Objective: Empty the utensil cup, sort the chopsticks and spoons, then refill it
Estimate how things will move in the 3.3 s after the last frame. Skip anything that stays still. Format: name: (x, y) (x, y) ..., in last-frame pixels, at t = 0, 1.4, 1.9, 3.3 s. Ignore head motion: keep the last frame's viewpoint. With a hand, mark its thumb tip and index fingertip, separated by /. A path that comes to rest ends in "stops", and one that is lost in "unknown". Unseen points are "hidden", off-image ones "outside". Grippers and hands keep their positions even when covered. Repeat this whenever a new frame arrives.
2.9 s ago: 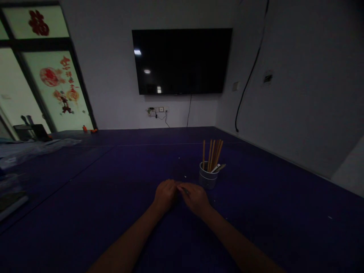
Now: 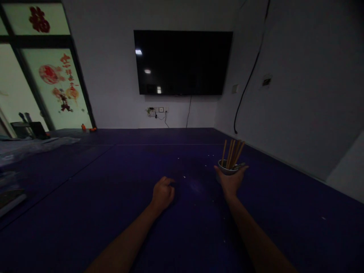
gray utensil cup: (228, 171) (226, 174) (226, 174) (177, 182)
bundle of wooden chopsticks: (234, 154) (233, 154) (233, 154) (173, 158)
bunch of metal spoons: (241, 166) (239, 166) (239, 166) (189, 167)
left hand: (171, 187)/(175, 188) (187, 193)/(189, 194) (185, 193)/(185, 182) unknown
right hand: (219, 165)/(252, 167) (173, 197)/(168, 195) (174, 198)/(173, 178) (185, 183)/(178, 177)

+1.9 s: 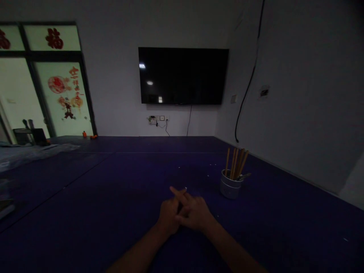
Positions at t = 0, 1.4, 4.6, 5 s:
gray utensil cup: (230, 185) (178, 194) (137, 176) (137, 176)
bundle of wooden chopsticks: (237, 163) (174, 167) (130, 155) (132, 155)
bunch of metal spoons: (244, 177) (191, 177) (143, 161) (143, 161)
right hand: (175, 212)/(173, 189) (186, 194)/(179, 187) (188, 208)/(182, 212) (188, 209)/(183, 213)

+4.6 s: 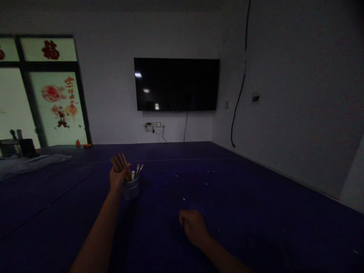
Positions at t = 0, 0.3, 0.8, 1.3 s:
left hand: (130, 165)/(121, 164) (133, 168)/(127, 167) stops

